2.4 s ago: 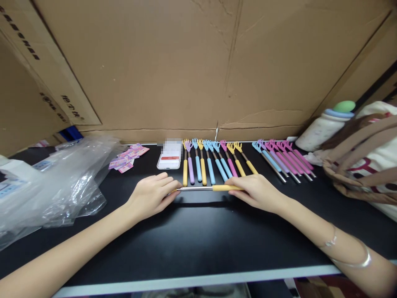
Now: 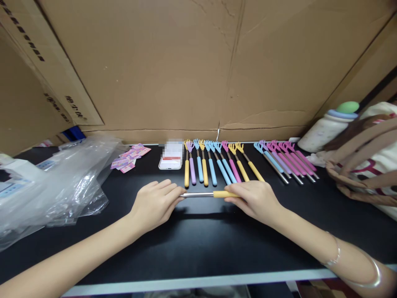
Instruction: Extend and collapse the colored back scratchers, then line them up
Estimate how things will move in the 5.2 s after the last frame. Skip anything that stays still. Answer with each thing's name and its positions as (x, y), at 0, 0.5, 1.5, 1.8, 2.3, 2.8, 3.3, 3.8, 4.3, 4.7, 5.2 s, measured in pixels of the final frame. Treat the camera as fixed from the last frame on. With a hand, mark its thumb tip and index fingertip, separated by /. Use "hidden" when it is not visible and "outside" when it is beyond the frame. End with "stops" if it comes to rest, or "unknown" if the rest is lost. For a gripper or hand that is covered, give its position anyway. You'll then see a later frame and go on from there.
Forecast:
yellow telescopic back scratcher: (209, 195) (208, 195) (212, 187) (213, 187) (212, 191) (211, 198) (212, 196) (209, 197) stops
left hand: (182, 194)/(181, 195) (184, 195)/(181, 194) (174, 192)/(176, 184) (174, 193)/(175, 184) (175, 195)/(174, 189) (174, 197)/(172, 194) (175, 214)/(174, 193) (170, 203)/(172, 194) (165, 206)/(169, 195) (166, 203)/(169, 194) (166, 202)/(170, 192)
right hand: (226, 197)/(227, 194) (222, 198)/(224, 198) (233, 189)/(233, 187) (235, 188)/(235, 188) (233, 192)/(232, 192) (230, 195)/(230, 195) (230, 198)/(232, 196) (232, 198)/(231, 196) (240, 201)/(243, 199) stops

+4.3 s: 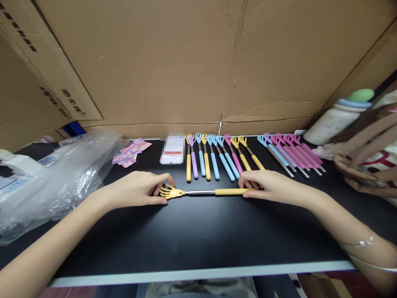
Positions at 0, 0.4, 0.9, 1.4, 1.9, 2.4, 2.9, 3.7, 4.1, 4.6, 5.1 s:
left hand: (168, 200)/(171, 190) (169, 197)/(172, 188) (169, 196)/(172, 187) (168, 196)/(172, 186) (169, 197)/(172, 186) (170, 198)/(172, 187) (171, 196)/(172, 185) (170, 194)/(170, 183) (166, 189)/(172, 182) (169, 184)/(175, 180) (177, 191)/(180, 189)
right hand: (244, 195)/(247, 192) (244, 193)/(248, 192) (243, 192)/(247, 191) (242, 192)/(246, 191) (243, 193)/(247, 192) (243, 193)/(248, 192) (243, 192)/(248, 192) (243, 193)/(250, 191) (242, 191)/(242, 190) (236, 192)/(236, 191) (230, 196)/(229, 194)

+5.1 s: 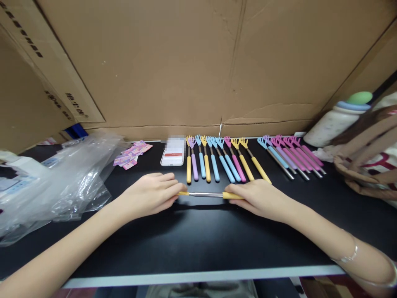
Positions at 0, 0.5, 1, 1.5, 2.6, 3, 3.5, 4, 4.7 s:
yellow telescopic back scratcher: (215, 195) (212, 198) (206, 196) (208, 197) (208, 178) (217, 168) (218, 164) (219, 157) (221, 156)
left hand: (177, 193)/(180, 191) (184, 197)/(175, 195) (185, 196)/(177, 195) (185, 194)/(178, 194) (169, 177)/(161, 179) (154, 168)/(151, 169) (136, 164)/(131, 165) (122, 155)/(121, 158) (124, 158)/(124, 158)
right hand: (230, 198)/(229, 196) (224, 202)/(222, 197) (212, 199)/(219, 196) (214, 198)/(220, 199) (229, 177)/(238, 178) (260, 167)/(268, 170) (283, 163)/(290, 162) (298, 155)/(300, 154) (302, 157)/(303, 154)

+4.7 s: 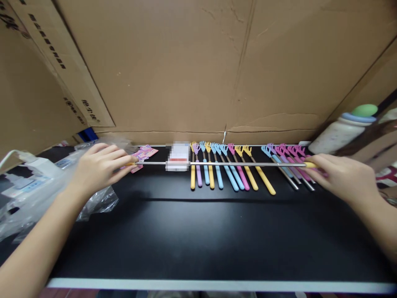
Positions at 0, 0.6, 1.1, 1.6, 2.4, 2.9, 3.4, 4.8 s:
yellow telescopic back scratcher: (225, 164) (220, 167) (216, 172) (216, 169) (216, 172) (216, 169) (216, 170) (209, 166)
left hand: (132, 163)/(131, 162) (134, 169)/(133, 165) (135, 175)/(132, 174) (131, 170)/(129, 168) (130, 171)/(129, 168) (127, 167)/(133, 166) (131, 169)/(136, 166) (106, 150)/(111, 153)
right hand: (305, 167)/(307, 164) (301, 170)/(301, 167) (297, 174)/(297, 170) (297, 175)/(298, 171) (293, 177)/(295, 174) (295, 174)/(295, 173) (295, 174)/(295, 172) (301, 178)/(300, 171)

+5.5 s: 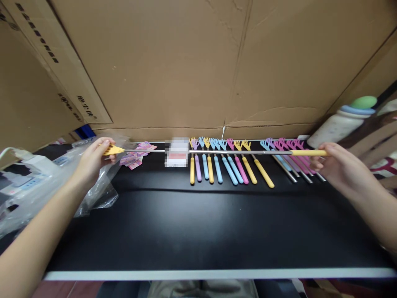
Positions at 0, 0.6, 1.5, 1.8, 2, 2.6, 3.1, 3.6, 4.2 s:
yellow telescopic back scratcher: (214, 152) (207, 156) (214, 184) (216, 182) (215, 181) (208, 189) (212, 187) (220, 171) (217, 164)
left hand: (114, 143)/(114, 144) (121, 144)/(118, 146) (178, 185)/(176, 181) (178, 186)/(177, 179) (177, 186)/(177, 179) (180, 189)/(180, 188) (181, 188)/(172, 191) (143, 169)/(136, 173) (128, 164)/(120, 166)
right hand: (320, 144)/(320, 150) (303, 156)/(300, 158) (252, 189)/(236, 182) (253, 184)/(238, 177) (250, 183)/(238, 176) (220, 190)/(215, 188) (228, 186)/(234, 186) (279, 171)/(286, 171) (288, 167)/(293, 166)

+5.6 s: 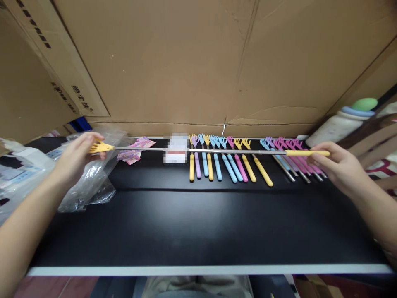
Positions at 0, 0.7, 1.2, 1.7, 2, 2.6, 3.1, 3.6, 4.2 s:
yellow telescopic back scratcher: (210, 151) (216, 152) (214, 157) (209, 157) (209, 161) (213, 174) (214, 183) (215, 168) (215, 174)
left hand: (102, 135)/(104, 141) (119, 145)/(122, 146) (129, 152)/(130, 152) (134, 155)/(134, 151) (139, 158)/(140, 154) (154, 177)/(156, 170) (172, 186)/(174, 179) (174, 175)/(176, 165) (175, 179)/(176, 169)
right hand: (306, 155)/(313, 152) (321, 144)/(321, 151) (309, 150)/(306, 154) (303, 154)/(294, 153) (302, 158)/(288, 154) (278, 175)/(263, 173) (257, 188)/(238, 181) (254, 171)/(239, 168) (250, 179)/(241, 173)

